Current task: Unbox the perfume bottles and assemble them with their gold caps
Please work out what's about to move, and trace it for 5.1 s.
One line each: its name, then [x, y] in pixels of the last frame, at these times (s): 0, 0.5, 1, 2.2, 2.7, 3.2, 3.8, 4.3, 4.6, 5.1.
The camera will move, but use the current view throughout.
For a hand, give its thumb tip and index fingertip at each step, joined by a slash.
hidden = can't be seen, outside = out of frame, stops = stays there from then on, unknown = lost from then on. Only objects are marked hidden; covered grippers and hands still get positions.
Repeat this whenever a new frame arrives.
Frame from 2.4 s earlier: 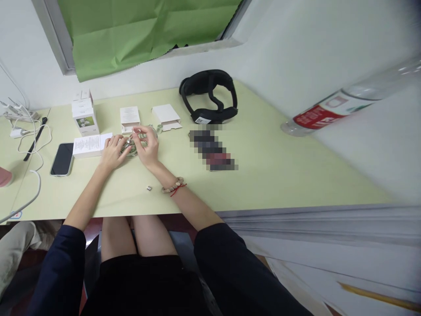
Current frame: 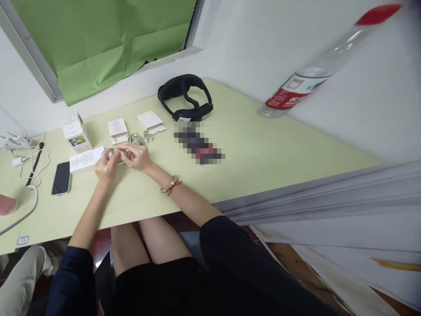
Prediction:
round glass perfume bottle: [123, 155] [120, 157] [120, 158] [121, 158] [121, 158] [122, 158] [130, 157] [133, 155] stops
left hand: [116, 154]/[118, 152] [116, 154]/[113, 149] [111, 155]/[109, 149] [118, 156]/[116, 152] [120, 156]/[115, 156] [123, 158]/[118, 155] [128, 162]/[125, 161] [133, 168]/[132, 154] [131, 167]/[130, 153] [132, 168]/[135, 157]
right hand: [120, 152]/[113, 150] [138, 132]/[134, 128] [155, 128]/[155, 127] [148, 143]/[150, 140] [147, 142]/[147, 136] [156, 134]/[151, 130] [160, 131]/[154, 127] [159, 132]/[153, 128] [158, 133]/[153, 130] [154, 133]/[148, 131]

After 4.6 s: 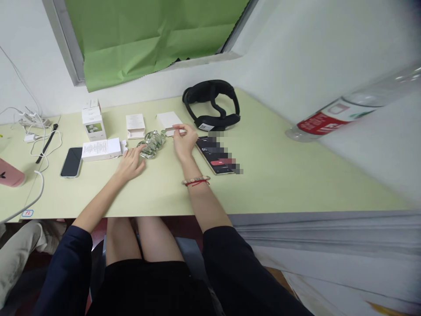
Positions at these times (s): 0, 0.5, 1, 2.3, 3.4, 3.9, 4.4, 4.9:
round glass perfume bottle: [148, 149] [149, 148] [154, 145] [152, 143] [152, 139] stops
left hand: [143, 160]/[145, 147] [144, 162]/[149, 151] [148, 165]/[157, 154] [143, 165]/[148, 157] [143, 164]/[147, 159] [126, 149]/[120, 136] [119, 147]/[122, 143] [121, 147]/[128, 141]
right hand: [177, 132]/[172, 127] [173, 130]/[167, 127] [172, 131]/[166, 129] [168, 129]/[165, 128] [147, 142]/[154, 121] [149, 138]/[152, 123] [145, 140]/[139, 141] [136, 151]/[130, 145]

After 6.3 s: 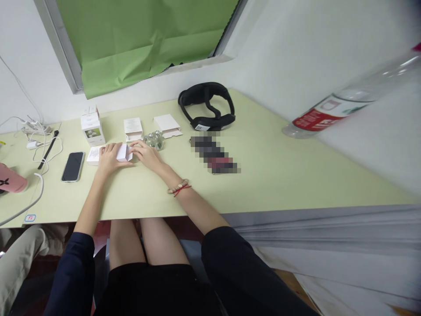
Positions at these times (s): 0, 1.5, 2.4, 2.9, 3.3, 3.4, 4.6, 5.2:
long white perfume box: [105, 155] [102, 155] [102, 154] [111, 156] [114, 157] [114, 157] [119, 156] [119, 155]
white cardboard box insert: [123, 153] [197, 112] [167, 124] stops
left hand: [131, 163]/[123, 145] [113, 152]/[116, 147] [117, 157]/[112, 148] [124, 162]/[118, 149] [126, 160]/[122, 149] [126, 160]/[122, 149] [128, 164]/[127, 149] [124, 162]/[127, 148]
right hand: [134, 152]/[128, 155] [205, 124]/[205, 121] [171, 134]/[169, 134] [168, 136]/[167, 130] [168, 137]/[165, 133] [168, 136]/[165, 133] [173, 138]/[168, 131] [173, 137]/[170, 130]

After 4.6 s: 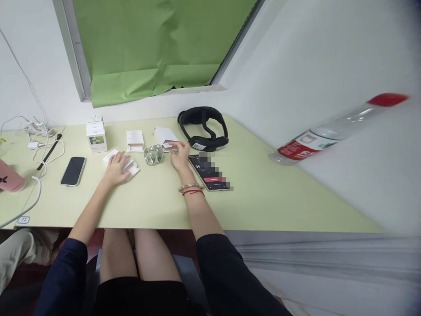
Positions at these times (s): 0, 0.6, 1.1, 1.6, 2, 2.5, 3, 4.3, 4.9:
long white perfume box: [120, 163] [121, 163] [119, 161] [118, 159] [119, 156] [122, 152] [125, 141] [135, 131] [134, 134]
left hand: [128, 172]/[129, 158] [125, 170]/[129, 157] [121, 164]/[119, 155] [119, 164]/[114, 155] [113, 162]/[116, 154] [109, 159]/[115, 152] [119, 156]/[127, 153] [132, 145]/[131, 146] [123, 149]/[129, 148]
right hand: [173, 152]/[169, 145] [173, 151]/[170, 144] [172, 151]/[168, 146] [174, 150]/[170, 144] [179, 147]/[174, 142] [180, 147]/[175, 142] [180, 147]/[175, 142] [177, 143]/[171, 140] [173, 144]/[168, 141]

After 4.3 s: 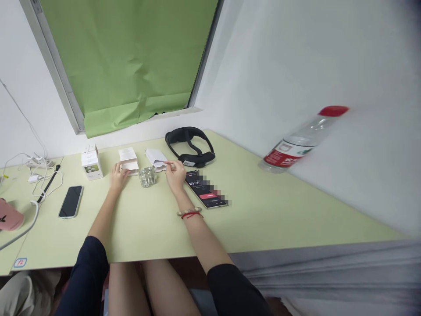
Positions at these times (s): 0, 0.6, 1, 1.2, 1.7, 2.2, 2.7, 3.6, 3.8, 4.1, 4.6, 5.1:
left hand: [129, 171]/[127, 172] [120, 175]/[126, 173] [122, 175]/[128, 172] [122, 174]/[127, 172] [122, 174]/[127, 173] [121, 176]/[128, 173] [131, 180]/[131, 177] [146, 195]/[151, 183] [145, 195]/[151, 183] [145, 195]/[151, 183] [145, 195]/[150, 184] [141, 190]/[144, 188]
right hand: [169, 166]/[164, 164] [166, 167]/[161, 164] [166, 166]/[161, 165] [166, 167]/[160, 165] [166, 167]/[160, 165] [165, 167]/[160, 166] [163, 166]/[158, 165] [152, 169]/[152, 169] [153, 169]/[152, 169] [154, 168]/[153, 169] [160, 165]/[154, 164] [159, 170]/[153, 167]

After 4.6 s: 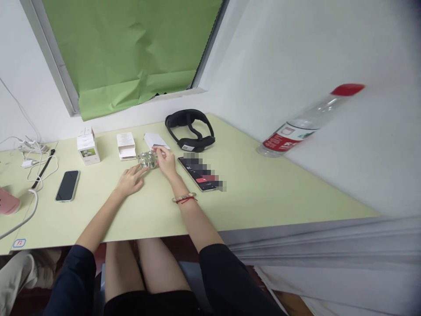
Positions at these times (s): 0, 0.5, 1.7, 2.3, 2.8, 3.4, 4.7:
left hand: [141, 179]/[147, 168] [137, 175]/[140, 172] [137, 175]/[141, 173] [137, 175]/[141, 173] [137, 175]/[141, 173] [137, 175]/[141, 173] [95, 160]/[79, 154]

